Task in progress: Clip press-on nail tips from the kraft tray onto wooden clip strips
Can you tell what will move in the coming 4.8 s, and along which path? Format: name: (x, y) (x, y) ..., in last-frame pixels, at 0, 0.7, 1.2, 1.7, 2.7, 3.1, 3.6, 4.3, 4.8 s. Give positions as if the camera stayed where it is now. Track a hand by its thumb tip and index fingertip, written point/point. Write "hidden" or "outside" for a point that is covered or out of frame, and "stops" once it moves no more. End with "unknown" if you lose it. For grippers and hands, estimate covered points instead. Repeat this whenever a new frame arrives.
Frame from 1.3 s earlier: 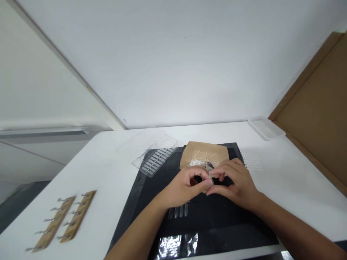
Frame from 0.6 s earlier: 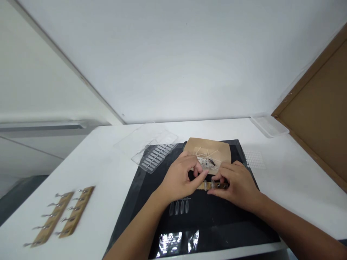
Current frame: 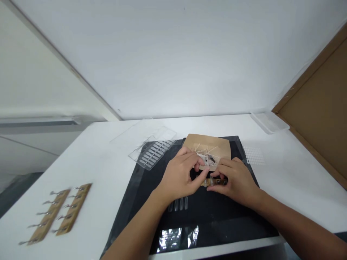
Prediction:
clear press-on nail tip: (212, 181) (212, 177) (211, 177) (212, 179) (235, 164) (243, 162) (241, 164) (242, 160) (219, 153)
left hand: (206, 169)/(203, 168) (207, 171)/(204, 168) (208, 171)/(204, 168) (209, 171)/(204, 168) (205, 166)/(200, 166) (199, 158)/(196, 165) (199, 157)/(196, 164) (180, 151)/(179, 154) (169, 162)/(171, 165)
right hand: (208, 190)/(215, 178) (209, 196)/(212, 178) (209, 190)/(214, 186) (209, 186)/(214, 187) (236, 166)/(237, 166) (257, 166)/(255, 160) (242, 166)/(241, 166) (244, 163)/(241, 164) (223, 151)/(221, 154)

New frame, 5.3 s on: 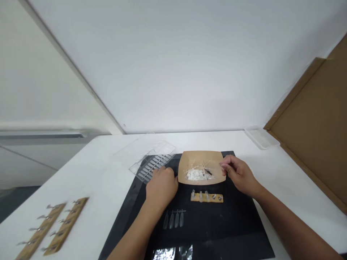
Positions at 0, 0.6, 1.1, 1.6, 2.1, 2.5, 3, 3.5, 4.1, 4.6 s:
dark nail file with white edge: hidden (191, 149) (209, 161) (209, 162) (208, 160) (208, 160) (208, 160) (207, 160) (207, 163) (206, 163)
clear press-on nail tip: (221, 165) (219, 166) (212, 162) (211, 162) (209, 161) (209, 162) (208, 163) (209, 161) (206, 167) (205, 167)
left hand: (176, 175)/(172, 182) (184, 165)/(185, 157) (201, 172)/(203, 168) stops
right hand: (223, 163)/(223, 169) (221, 165)/(220, 170) (214, 164)/(212, 169) (214, 160)/(214, 169) (211, 163)/(212, 170) stops

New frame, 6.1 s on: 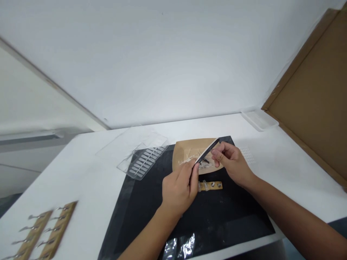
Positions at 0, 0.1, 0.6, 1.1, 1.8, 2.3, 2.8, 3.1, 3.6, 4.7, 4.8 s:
dark nail file with white edge: (206, 152) (206, 152) (205, 153) (203, 149) (192, 147) (167, 156) (164, 175) stops
clear press-on nail tip: (212, 152) (212, 152) (206, 155) (203, 155) (200, 160) (206, 165) (205, 165) (210, 169) (210, 173) (211, 182) (212, 182)
left hand: (196, 166)/(198, 162) (197, 167)/(199, 162) (199, 168)/(202, 160) (197, 166)/(200, 160) (185, 158)/(185, 157) (165, 161)/(161, 169) (201, 167)/(207, 166) (206, 171)/(209, 167) (212, 176)/(210, 173) (209, 177)/(205, 180) (209, 177)/(205, 179)
right hand: (212, 150)/(218, 158) (212, 150)/(218, 158) (211, 154)/(211, 161) (207, 153)/(210, 162) (204, 159)/(206, 166) (209, 164)/(215, 169) (213, 168)/(218, 174) (213, 175)/(217, 183) (206, 179)/(213, 171) (205, 187)/(221, 185) (206, 186)/(221, 185)

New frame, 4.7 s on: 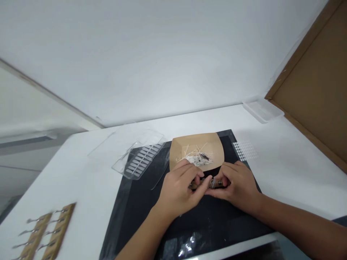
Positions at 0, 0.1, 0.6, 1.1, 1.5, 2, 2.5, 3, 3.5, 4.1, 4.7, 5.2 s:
left hand: (207, 177)/(204, 180) (207, 177)/(204, 179) (207, 177)/(208, 177) (209, 178)/(211, 179) (213, 180)/(214, 180) (214, 180)/(215, 183) (212, 179)/(215, 179) (211, 181)/(214, 181) (212, 181)/(211, 185) (214, 184)/(210, 186) (213, 186)/(212, 183) (213, 189)/(212, 185)
right hand: (205, 187)/(222, 183) (205, 186)/(222, 183) (205, 183)/(220, 181) (206, 181)/(219, 179) (205, 183)/(218, 180) (206, 185)/(218, 178) (211, 185)/(218, 178) (214, 183)/(218, 178) (215, 184)/(217, 180) (213, 184)/(218, 180) (216, 183)/(219, 178) (218, 183)/(218, 181)

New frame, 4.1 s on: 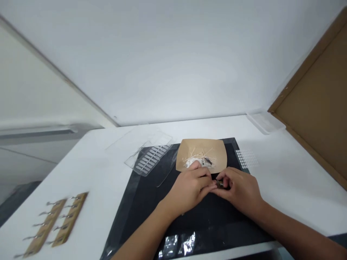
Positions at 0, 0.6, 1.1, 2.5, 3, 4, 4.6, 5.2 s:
right hand: (215, 187)/(220, 183) (218, 186)/(222, 182) (220, 186)/(220, 184) (223, 186)/(220, 185) (222, 185)/(219, 185) (221, 188)/(222, 188) (219, 187)/(219, 184) (217, 186)/(218, 183)

